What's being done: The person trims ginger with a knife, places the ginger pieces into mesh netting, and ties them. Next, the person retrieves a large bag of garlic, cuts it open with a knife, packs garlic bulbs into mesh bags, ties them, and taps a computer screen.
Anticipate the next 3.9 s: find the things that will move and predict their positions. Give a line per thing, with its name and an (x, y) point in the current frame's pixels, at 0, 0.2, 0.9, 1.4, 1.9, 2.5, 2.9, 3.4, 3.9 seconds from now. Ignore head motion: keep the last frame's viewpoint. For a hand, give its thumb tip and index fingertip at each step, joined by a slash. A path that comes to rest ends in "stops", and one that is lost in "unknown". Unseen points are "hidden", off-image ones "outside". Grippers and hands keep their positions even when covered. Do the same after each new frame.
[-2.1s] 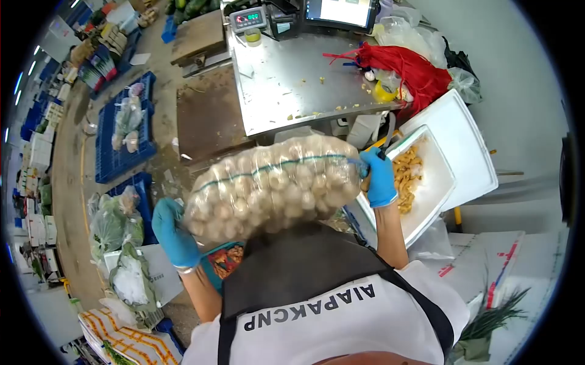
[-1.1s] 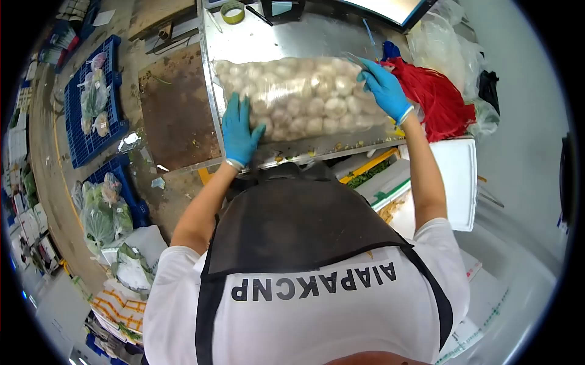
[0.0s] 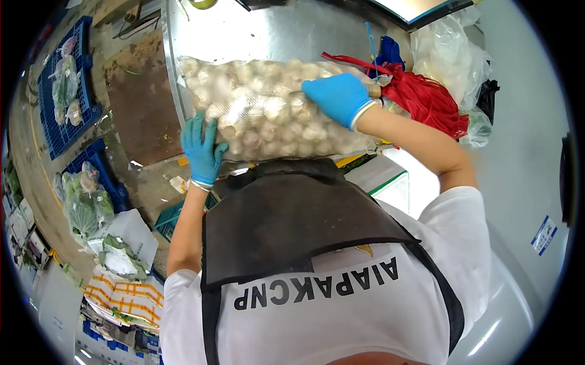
large clear bag of garlic: (279, 109) (279, 109) (294, 113) (295, 114) (283, 122) (254, 132) (262, 127) (275, 119) (300, 117)
curved knife with wooden handle: (329, 89) (335, 96) (331, 107) (330, 130) (326, 97) (275, 98) (290, 114) (324, 120) (284, 60)
left hand: (227, 137)/(216, 117) (287, 113)/(284, 94) (303, 129)/(292, 129) (294, 147)/(285, 145) (287, 148)/(281, 142) (294, 161)/(288, 156) (295, 166)/(286, 160) (294, 179)/(284, 175) (288, 169)/(283, 167)
right hand: (322, 95)/(315, 91) (343, 101)/(337, 97) (339, 115)/(338, 109) (343, 136)/(339, 131) (335, 107)/(333, 100) (266, 115)/(260, 106) (289, 129)/(283, 116) (323, 127)/(323, 117) (290, 73)/(288, 66)

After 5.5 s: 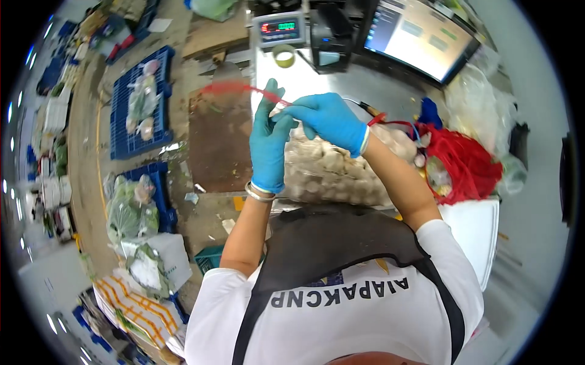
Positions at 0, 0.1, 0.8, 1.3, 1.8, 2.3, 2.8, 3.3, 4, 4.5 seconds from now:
red mesh bag: (271, 96) (254, 106) (265, 115) (345, 124) (319, 119) (302, 134) (318, 128) (306, 137) (315, 125) (303, 126)
left hand: (295, 119)/(281, 92) (269, 116)/(271, 105) (153, 113)/(158, 99) (293, 132)/(296, 123) (286, 123)/(293, 123) (303, 120)/(301, 131) (321, 143)/(318, 140) (282, 133)/(283, 131) (277, 118)/(282, 119) (263, 114)/(271, 118)
right hand: (288, 112)/(285, 116) (277, 127)/(277, 134) (357, 137)/(346, 139) (349, 139)/(346, 143) (343, 117)/(343, 127) (312, 143)/(314, 137) (346, 112)/(343, 117) (331, 133)/(327, 126) (342, 107)/(337, 95) (348, 125)/(344, 107)

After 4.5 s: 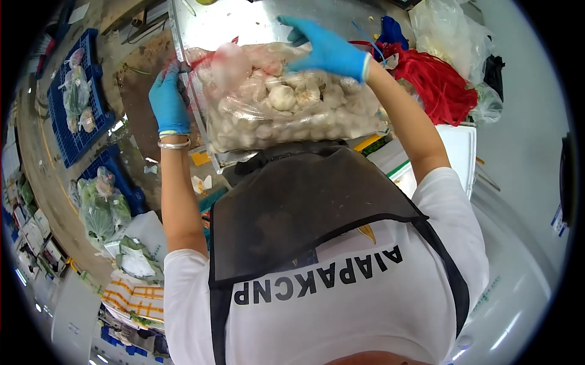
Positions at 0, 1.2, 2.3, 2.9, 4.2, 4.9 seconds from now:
red mesh bag: (233, 66) (260, 71) (221, 43) (220, 49) (259, 55) (212, 42)
handful of garlic bulbs: hidden hidden hidden (318, 72) (339, 110) hidden
left hand: (180, 66)/(190, 67) (238, 60)/(238, 57) (176, 19)/(200, 4) (178, 26)/(202, 12) (208, 31)/(226, 27) (124, 33)/(140, 24)
right hand: (293, 52)/(285, 31) (289, 108)/(265, 109) (309, 86)/(296, 88) (322, 62)/(307, 59) (343, 87)/(287, 76) outside/(294, 5)

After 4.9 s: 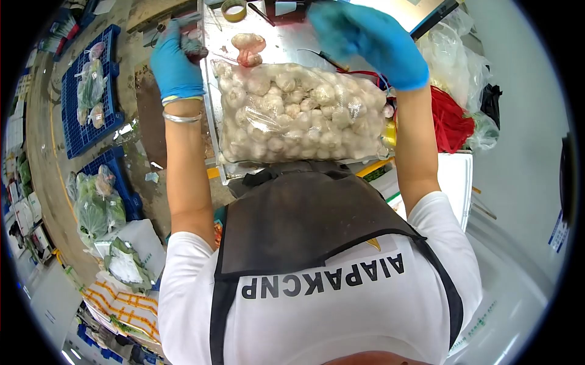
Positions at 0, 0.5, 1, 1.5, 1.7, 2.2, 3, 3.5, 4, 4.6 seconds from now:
red mesh bag: (247, 51) (252, 55) (248, 60) (245, 60) (249, 59) (248, 60) (240, 66) (249, 55) (239, 76) (227, 82)
handful of garlic bulbs: hidden hidden hidden hidden hidden hidden hidden (265, 75) (234, 72) (229, 78)
left hand: (173, 24)/(188, 20) (207, 25)/(218, 21) (215, 32)/(228, 28) (208, 39)/(222, 36) (218, 41)/(231, 38) (214, 42)/(227, 40) (212, 51)/(226, 49) (234, 49)/(241, 42) (205, 57)/(219, 52) (190, 87)/(202, 79)
right hand: (343, 24)/(324, 28) (280, 86)/(285, 78) (307, 95)/(296, 92) (286, 105)/(272, 90) (287, 98)/(285, 83) (282, 106)/(281, 86) (323, 100)/(318, 91) (262, 54)/(250, 60) (229, 68)/(224, 74) (231, 82)/(230, 69)

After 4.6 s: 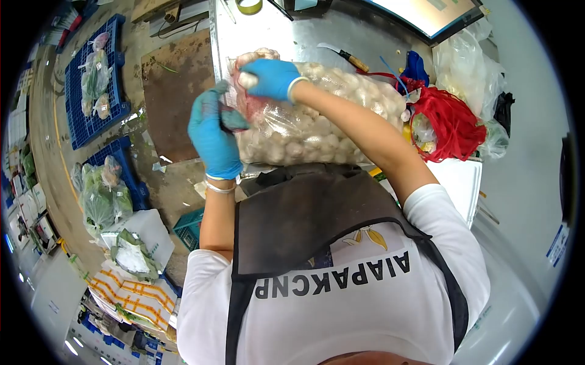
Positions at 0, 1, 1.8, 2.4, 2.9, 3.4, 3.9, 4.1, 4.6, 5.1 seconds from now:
red mesh bag: (250, 91) (252, 56) (276, 56) (294, 44) (297, 43) (282, 50) (276, 61) (269, 61) (266, 60) (271, 49)
garlic bulb with ragged skin: hidden hidden (308, 104) (420, 59) (336, 13) hidden hidden hidden hidden (343, 8)
handful of garlic bulbs: hidden hidden hidden hidden hidden hidden (298, 96) (316, 104) (287, 99) (287, 78)
left hand: (209, 97)/(222, 86) (176, 38)/(197, 34) (208, 58)/(224, 50) (231, 46)/(246, 42) (242, 48)/(256, 48) (237, 44)/(251, 42) (235, 55)/(248, 52) (223, 58)/(238, 53) (226, 53)/(242, 49) (253, 57)/(255, 46)
right hand: (249, 84)/(247, 69) (255, 30)/(241, 27) (308, 114)/(308, 87) (418, 55)/(417, 54) (337, 16)/(346, 13) (322, 100)/(316, 96) (296, 97)/(293, 82) (318, 99)/(302, 90) (290, 103)/(285, 97) (278, 54)/(263, 65)

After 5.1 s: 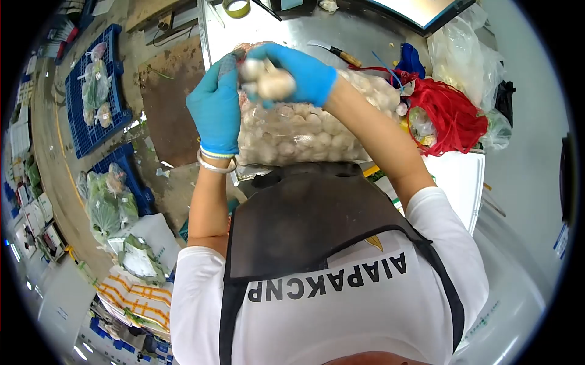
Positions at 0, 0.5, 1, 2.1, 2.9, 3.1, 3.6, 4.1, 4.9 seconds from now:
red mesh bag: (247, 53) (250, 65) (256, 63) (251, 64) (250, 63) (246, 63) (244, 61) (210, 45) (178, 135)
handful of garlic bulbs: hidden hidden (319, 97) hidden (286, 124) (301, 107) (324, 98) hidden hidden
left hand: (228, 62)/(232, 51) (189, 61)/(206, 66) (200, 65)/(216, 57) (200, 64)/(218, 57) (198, 65)/(214, 59) (196, 67)/(212, 61) (203, 63)/(221, 56) (92, 57)/(107, 48) (147, 128)/(151, 126)
right hand: (255, 57)/(242, 68) (308, 81)/(300, 78) (318, 104)/(307, 93) (302, 101)/(289, 88) (290, 127)/(282, 116) (297, 119)/(297, 102) (314, 67)/(287, 92) (284, 8)/outside (308, 90)/(291, 87)

